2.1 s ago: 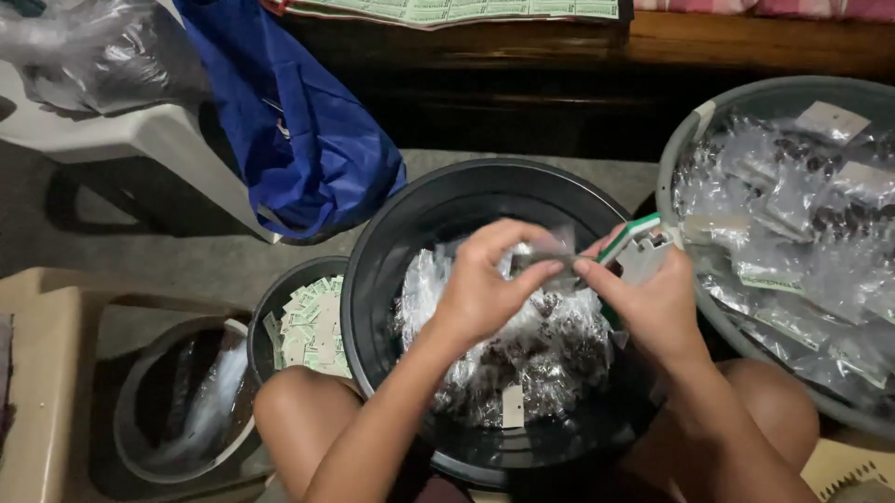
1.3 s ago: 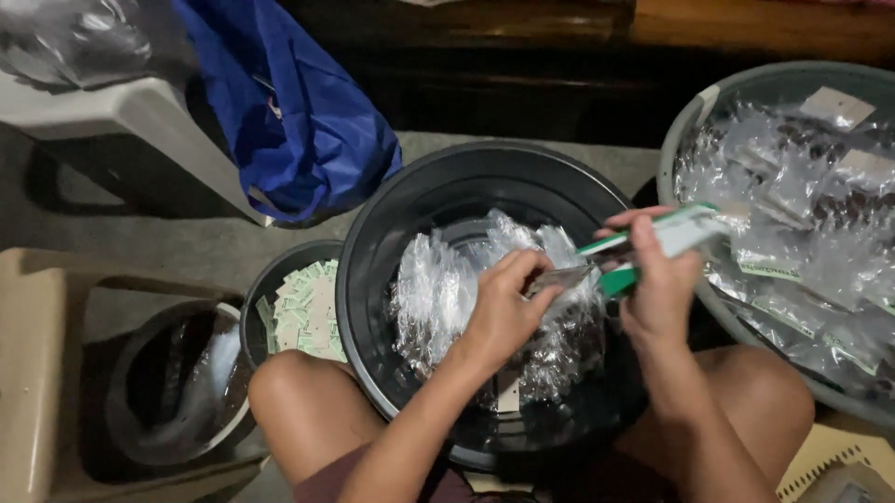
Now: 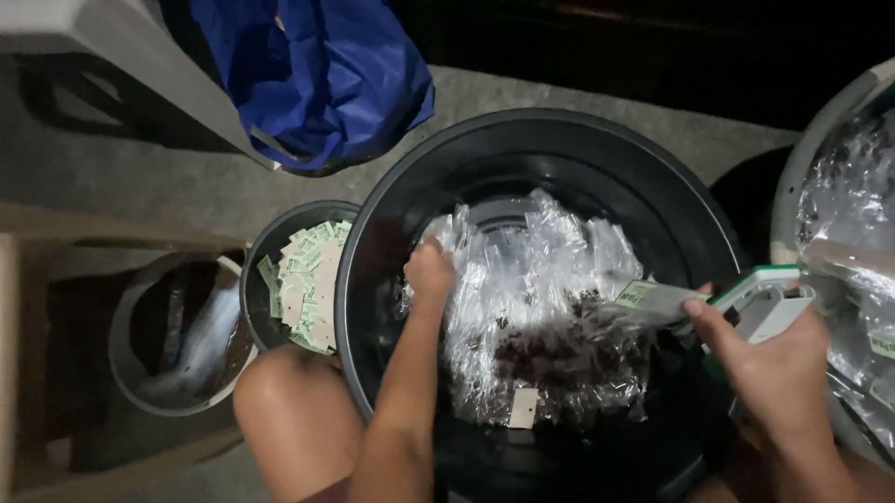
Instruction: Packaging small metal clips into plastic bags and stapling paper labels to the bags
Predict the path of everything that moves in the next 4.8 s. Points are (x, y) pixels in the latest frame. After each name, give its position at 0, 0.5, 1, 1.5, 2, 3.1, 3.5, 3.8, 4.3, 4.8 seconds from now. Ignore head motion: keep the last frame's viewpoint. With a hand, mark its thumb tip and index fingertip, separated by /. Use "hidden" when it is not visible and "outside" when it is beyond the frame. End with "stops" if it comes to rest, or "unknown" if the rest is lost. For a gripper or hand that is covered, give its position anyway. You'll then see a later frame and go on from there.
green and white stapler: (752, 307) (751, 317) (740, 309) (723, 320) (769, 407) (845, 446) (815, 439) (808, 420) (726, 315) (671, 349)
green paper label with bags of clips: (654, 299) (653, 311) (642, 308) (633, 318) (647, 370) (684, 455) (661, 469) (649, 418) (625, 398) (589, 354)
small clear bag of clips: (442, 238) (448, 234) (455, 229) (488, 243) (626, 285) (614, 449) (622, 468) (593, 451) hidden hidden
left hand: (446, 255)/(437, 253) (464, 247)/(455, 255) (454, 247)/(457, 233) (490, 240)/(481, 237) (614, 313)/(622, 295) (652, 478)/(680, 471) outside (627, 450)/(637, 445) (637, 410)/(627, 405) (585, 357)/(582, 355)
right hand: (693, 303)/(726, 313) (690, 312)/(714, 318) (679, 313)/(705, 305) (672, 324)/(707, 323) (681, 387)/(742, 394) (697, 436)/(753, 427) (685, 436)/(722, 418) (685, 412)/(732, 402) (686, 283)/(691, 316) (600, 344)/(630, 325)

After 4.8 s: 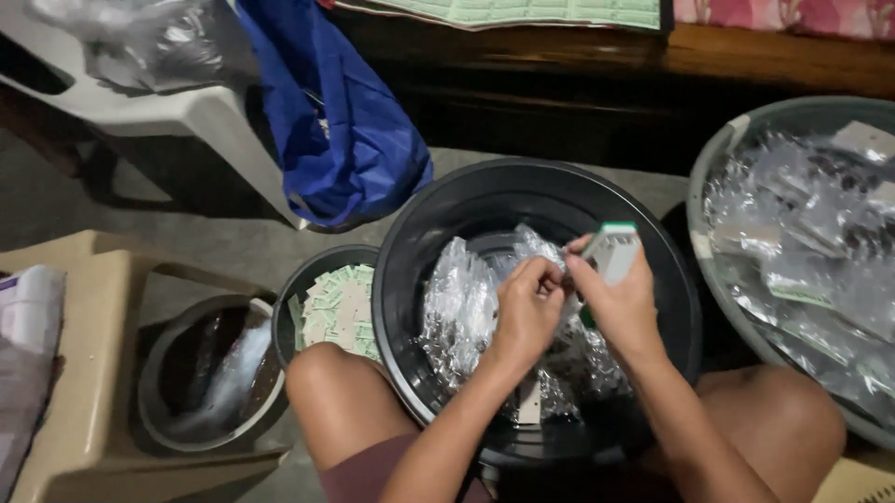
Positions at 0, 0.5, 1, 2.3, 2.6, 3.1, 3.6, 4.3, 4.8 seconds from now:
green and white stapler: (610, 254) (613, 251) (644, 284) (688, 272) (677, 275) (610, 247) (634, 245) (661, 270) (654, 234)
green paper label with bags of clips: (562, 277) (578, 298) (577, 292) (621, 278) (616, 275) (554, 250) (552, 259) (576, 269) (585, 283)
small clear bag of clips: hidden hidden hidden (454, 260) (472, 243) (532, 224) (556, 280) (571, 305) hidden
left hand: (562, 289)/(558, 281) (585, 311)/(577, 301) (563, 298)/(561, 281) (450, 276)/(455, 278) (468, 247)/(463, 249) (541, 232)/(529, 226) (558, 266)/(541, 208) (589, 281)/(581, 241) (602, 294)/(592, 279)
right hand: (566, 259)/(583, 246) (595, 231)/(601, 257) (607, 296)/(621, 285) (651, 282)/(676, 291) (640, 286)/(662, 283) (563, 257)/(586, 245) (577, 263)/(604, 240) (610, 279)/(635, 263) (630, 218)/(632, 239)

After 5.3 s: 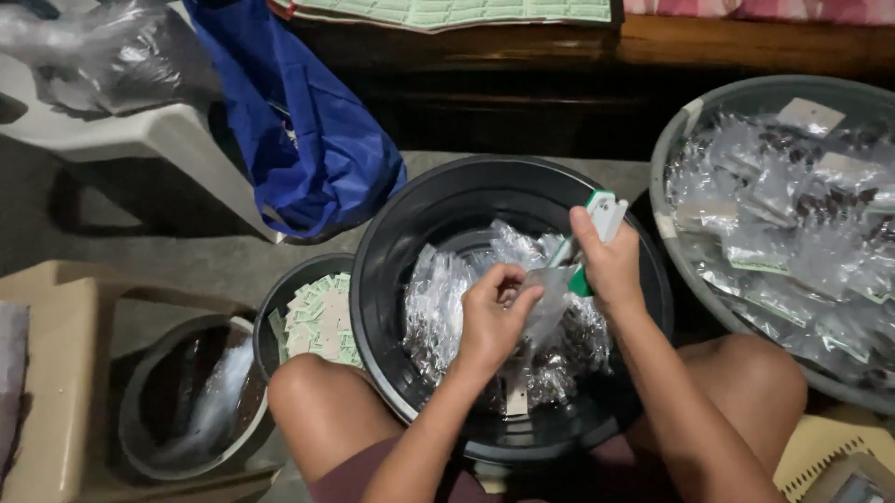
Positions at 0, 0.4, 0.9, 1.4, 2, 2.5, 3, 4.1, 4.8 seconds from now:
green and white stapler: (594, 231) (626, 233) (566, 242) (593, 275) (553, 299) (602, 283) (606, 286) hidden hidden
green paper label with bags of clips: (545, 282) (527, 282) (540, 300) (533, 278) (528, 291) (544, 299) (554, 304) hidden hidden
left hand: (543, 291)/(529, 279) (516, 289)/(502, 281) (544, 301)/(533, 295) (520, 281)/(493, 275) (538, 305)/(501, 247) (518, 280)/(516, 246) (552, 326)/(562, 281) (516, 368)/(522, 353) (514, 381)/(534, 358)
right hand: (576, 214)/(586, 237) (624, 206)/(620, 223) (547, 223)/(555, 245) (549, 289)/(565, 278) (552, 311)/(563, 279) (570, 304)/(587, 274) (578, 314)/(597, 292) unknown

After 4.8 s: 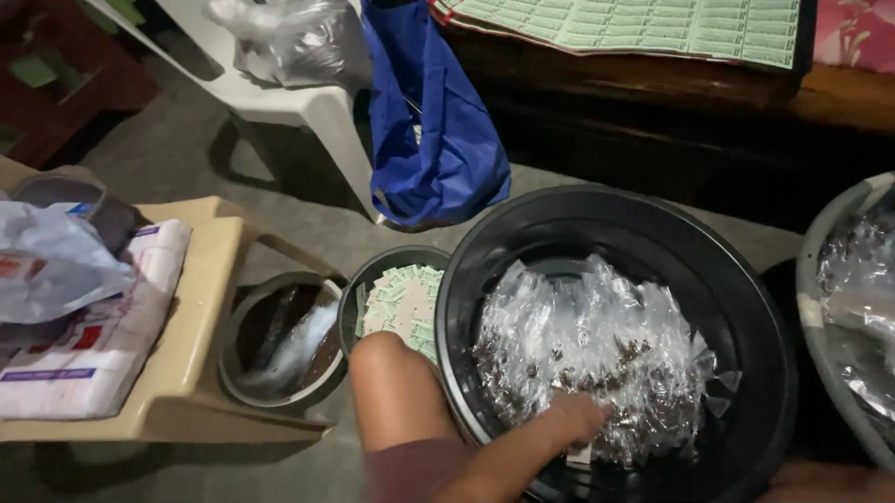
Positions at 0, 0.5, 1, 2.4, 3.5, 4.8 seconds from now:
green and white stapler: hidden (856, 354) (778, 333) (758, 331) (740, 323) (785, 345)
green printed cardboard label: (579, 451) (579, 451) (579, 451) (683, 337) (634, 303) (688, 322)
small clear bag of clips: hidden hidden hidden (525, 327) (641, 333) hidden
left hand: (577, 435)/(605, 418) (578, 452)/(586, 422) (584, 414)/(586, 410) (529, 350)/(533, 344) (667, 318)/(670, 262) (604, 275)/(615, 274)

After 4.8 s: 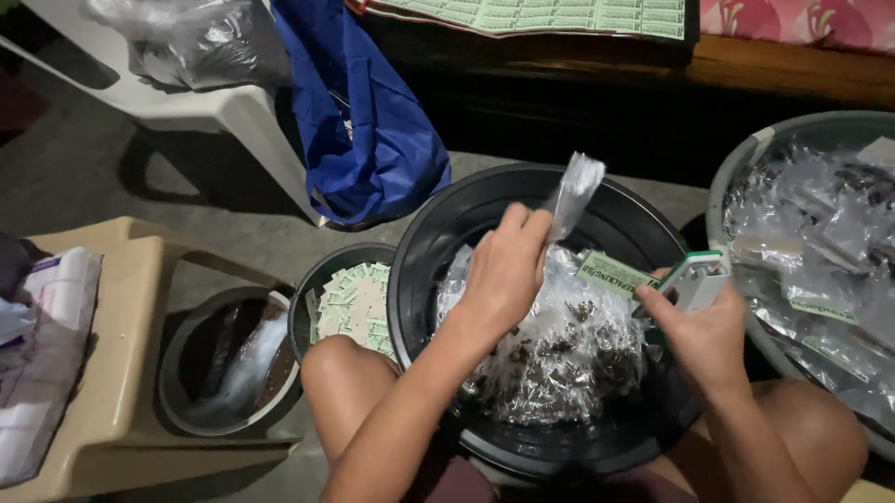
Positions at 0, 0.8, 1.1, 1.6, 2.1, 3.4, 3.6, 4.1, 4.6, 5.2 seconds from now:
green and white stapler: (695, 282) (660, 250) (668, 261) (711, 263) (638, 259) (696, 262) (705, 264) (717, 261) (697, 261) (701, 227)
green printed cardboard label: (618, 277) (577, 251) (593, 274) (585, 287) (587, 306) (636, 271) (638, 272) (648, 287) (630, 269) (615, 230)
small clear bag of clips: (568, 207) (584, 267) (590, 291) hidden hidden hidden hidden hidden hidden hidden
small clear bag of clips: hidden hidden hidden hidden hidden (473, 260) (473, 260) (473, 270) (530, 209) (607, 245)
left hand: (535, 241)/(544, 239) (562, 271)/(539, 226) (593, 275)/(611, 269) (597, 306)/(591, 277) (600, 319)/(588, 295) (475, 263)/(471, 270) (480, 274)/(474, 281) (475, 290)/(472, 274) (527, 208)/(519, 212) (615, 242)/(591, 200)
right hand: (644, 290)/(661, 280) (609, 258)/(630, 241) (606, 282)/(634, 261) (704, 241)/(714, 227) (626, 241)/(625, 258) (660, 266)/(675, 257) (665, 267)/(681, 261) (672, 266)/(689, 258) (660, 263)/(686, 258) (647, 240)/(673, 222)

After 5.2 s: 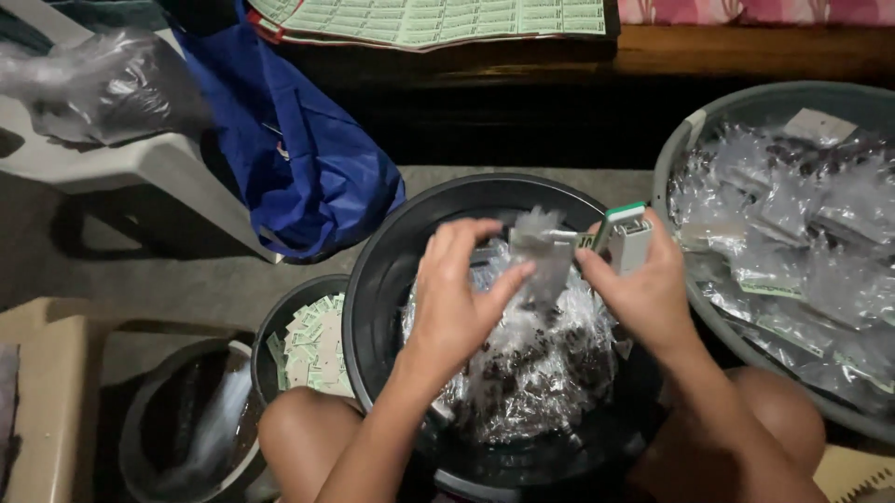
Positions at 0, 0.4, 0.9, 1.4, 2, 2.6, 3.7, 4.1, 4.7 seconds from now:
green and white stapler: (624, 238) (634, 267) (640, 273) (636, 253) (629, 236) (646, 252) (612, 270) (619, 291) (611, 288)
green printed cardboard label: (551, 242) (549, 278) (555, 283) (550, 293) (516, 266) (587, 253) (539, 273) (545, 303) (522, 303)
small clear bag of clips: (537, 265) (545, 294) (541, 317) hidden hidden hidden hidden hidden hidden
small clear bag of clips: hidden hidden hidden hidden hidden (441, 294) (532, 297) (543, 336) (526, 340)
left hand: (534, 271)/(504, 230) (550, 275)/(545, 251) (531, 299)/(549, 291) (543, 306)/(534, 294) (513, 279)/(514, 266) (454, 307)/(458, 307) (549, 331)/(525, 283) (545, 318)/(556, 328) (542, 317)/(520, 286)
right hand: (576, 256)/(597, 235) (583, 293)/(601, 270) (580, 302)/(604, 289) (595, 240)/(599, 242) (588, 243)/(594, 240) (609, 263)/(624, 250) (567, 277)/(591, 264) (563, 313)/(591, 286) (557, 305)/(585, 282)

